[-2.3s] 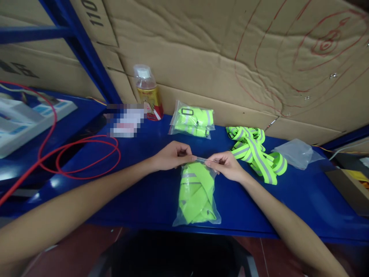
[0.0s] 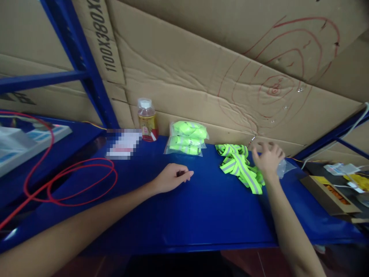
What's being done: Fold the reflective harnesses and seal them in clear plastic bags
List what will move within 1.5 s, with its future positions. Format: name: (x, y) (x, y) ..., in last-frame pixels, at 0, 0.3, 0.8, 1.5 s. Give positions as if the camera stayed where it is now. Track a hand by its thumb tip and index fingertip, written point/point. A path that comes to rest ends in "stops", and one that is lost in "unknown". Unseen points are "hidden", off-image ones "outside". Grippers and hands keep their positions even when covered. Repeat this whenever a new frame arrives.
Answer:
empty clear plastic bag: (282, 167) (274, 162) (231, 162) (208, 162)
left hand: (194, 172)/(187, 182) (195, 172)/(188, 182) (197, 176)/(194, 163) (188, 165)/(185, 156)
right hand: (254, 146)/(259, 143) (260, 162)/(269, 158) (235, 156)/(225, 159) (217, 161)/(214, 161)

